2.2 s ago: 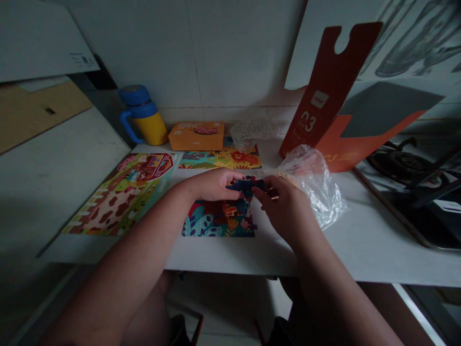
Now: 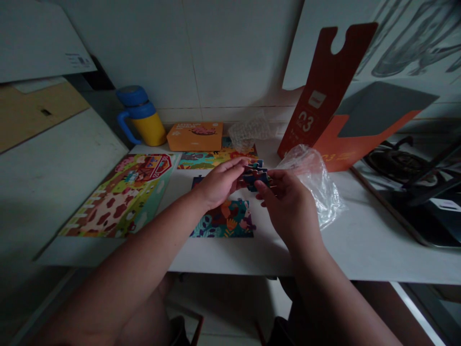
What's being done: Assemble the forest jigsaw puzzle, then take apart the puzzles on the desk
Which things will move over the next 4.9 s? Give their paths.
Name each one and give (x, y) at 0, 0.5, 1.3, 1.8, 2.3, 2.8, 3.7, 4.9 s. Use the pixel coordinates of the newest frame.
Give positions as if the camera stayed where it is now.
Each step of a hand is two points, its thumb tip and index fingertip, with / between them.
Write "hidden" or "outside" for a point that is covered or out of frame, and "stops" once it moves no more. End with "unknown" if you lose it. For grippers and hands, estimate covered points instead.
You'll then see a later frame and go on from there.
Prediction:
stack of dark forest jigsaw pieces: (254, 177) (264, 178) (225, 243) (225, 238) stops
right hand: (256, 183)/(263, 177) (261, 180)/(263, 178) (227, 247)/(224, 244) (227, 242)/(223, 236) (225, 241)/(222, 236) (224, 240)/(220, 229) (225, 241)/(216, 225) (226, 241)/(219, 228)

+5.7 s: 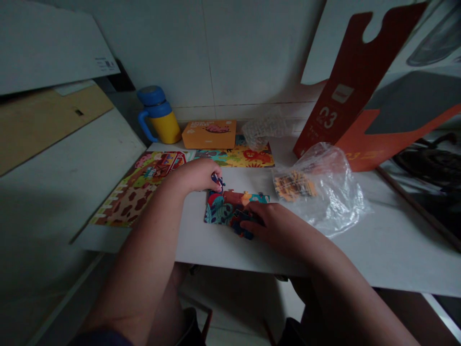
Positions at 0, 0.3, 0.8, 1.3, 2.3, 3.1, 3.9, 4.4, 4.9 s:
stack of dark forest jigsaw pieces: (243, 223) (244, 223) (244, 223) (243, 223) (244, 224) (244, 224) (255, 190) (252, 190) (261, 184)
left hand: (219, 189)/(218, 184) (219, 187)/(216, 185) (217, 197)/(216, 188) (214, 209)/(217, 195) (214, 206)/(214, 200) (209, 203)/(210, 197) (261, 169)/(259, 181) (251, 152)/(245, 155) (260, 158)/(255, 158)
right hand: (244, 224)/(242, 216) (245, 224)/(245, 219) (244, 224)/(243, 218) (244, 224)/(243, 218) (244, 225)/(242, 217) (244, 226)/(243, 223) (255, 192)/(260, 186) (253, 196)/(256, 191) (260, 190)/(268, 186)

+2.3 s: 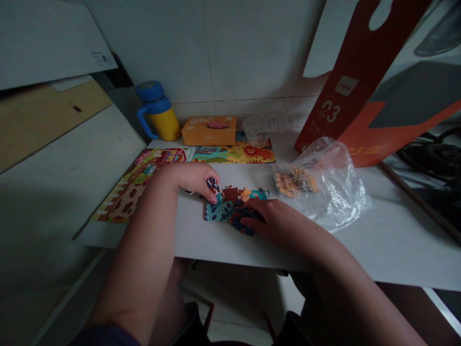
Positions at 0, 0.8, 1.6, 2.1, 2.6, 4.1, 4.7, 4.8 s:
stack of dark forest jigsaw pieces: (245, 220) (244, 220) (256, 186) (252, 186) (262, 180) (244, 207) stops
left hand: (214, 203)/(214, 196) (210, 199)/(210, 193) (261, 164)/(259, 177) (251, 148)/(246, 151) (260, 153)/(255, 153) (215, 204)/(202, 196) (222, 203)/(224, 202) (218, 202)/(219, 199)
right hand: (245, 221)/(242, 213) (245, 222)/(244, 219) (256, 188)/(261, 182) (253, 191)/(256, 187) (261, 186)/(269, 182) (243, 214)/(240, 199) stops

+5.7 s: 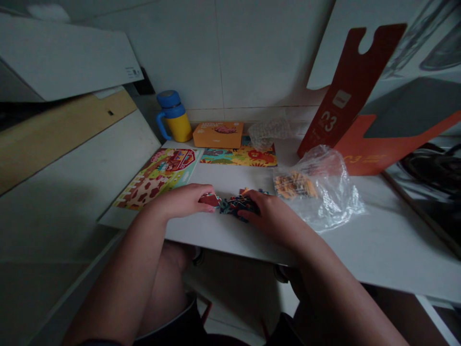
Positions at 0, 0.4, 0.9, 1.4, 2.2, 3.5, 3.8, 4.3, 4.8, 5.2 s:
stack of dark forest jigsaw pieces: (243, 206) (244, 240) (252, 229) (251, 228) (247, 203) (251, 252) stops
left hand: (215, 211)/(213, 204) (226, 218)/(229, 202) (225, 219)/(228, 202) (222, 218)/(218, 203) (235, 202)/(241, 199) (251, 197)/(245, 194) (255, 198)/(251, 192) (264, 209)/(262, 192) (266, 201)/(264, 190) (247, 217)/(251, 201)
right hand: (242, 212)/(239, 200) (257, 244)/(240, 242) (253, 239)/(243, 228) (253, 238)/(248, 231) (249, 211)/(248, 196) (260, 268)/(250, 249) (258, 269)/(249, 250) (255, 269)/(249, 252) (257, 270)/(249, 251) (259, 273)/(250, 254)

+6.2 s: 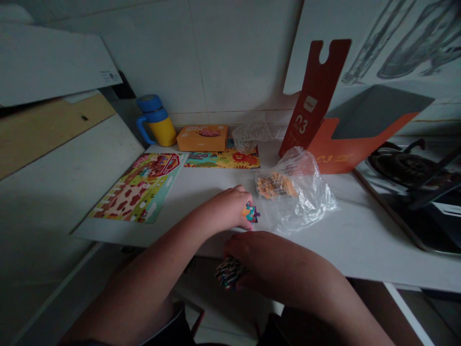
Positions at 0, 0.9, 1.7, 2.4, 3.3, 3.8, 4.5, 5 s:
stack of dark forest jigsaw pieces: (230, 272) (249, 197) (346, 174) (313, 202) hidden hidden (275, 224) (322, 157)
clear plastic bag with puzzle pieces: (295, 188) (295, 188) (295, 188) (292, 178) (281, 189) (269, 209) (276, 209) (330, 147)
left hand: (250, 228)/(252, 209) (240, 212)/(246, 192) (296, 232)/(285, 212) (285, 187)/(280, 195) (313, 211)/(304, 219) (282, 249)/(275, 206) (267, 203)/(268, 193) (214, 231)/(217, 229)
right hand: (243, 282)/(233, 274) (258, 201)/(255, 186) (358, 169)/(339, 175) (308, 219)/(301, 198) (277, 197)/(268, 183) unknown

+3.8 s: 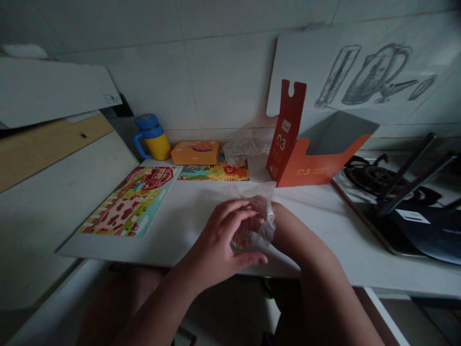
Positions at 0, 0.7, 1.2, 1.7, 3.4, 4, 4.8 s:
stack of dark forest jigsaw pieces: hidden (259, 233) (298, 172) (326, 128) hidden hidden hidden
clear plastic bag with puzzle pieces: (254, 219) (261, 219) (305, 164) (342, 118) hidden hidden hidden
small orange puzzle box: (195, 152) (195, 152) (195, 152) (195, 152) hidden (147, 178) (109, 195)
left hand: (265, 257)/(258, 217) (250, 214)/(253, 205) (205, 243)/(208, 241) (205, 239)/(206, 244) (203, 245)/(201, 248) (203, 244)/(201, 248) (194, 239)/(197, 235)

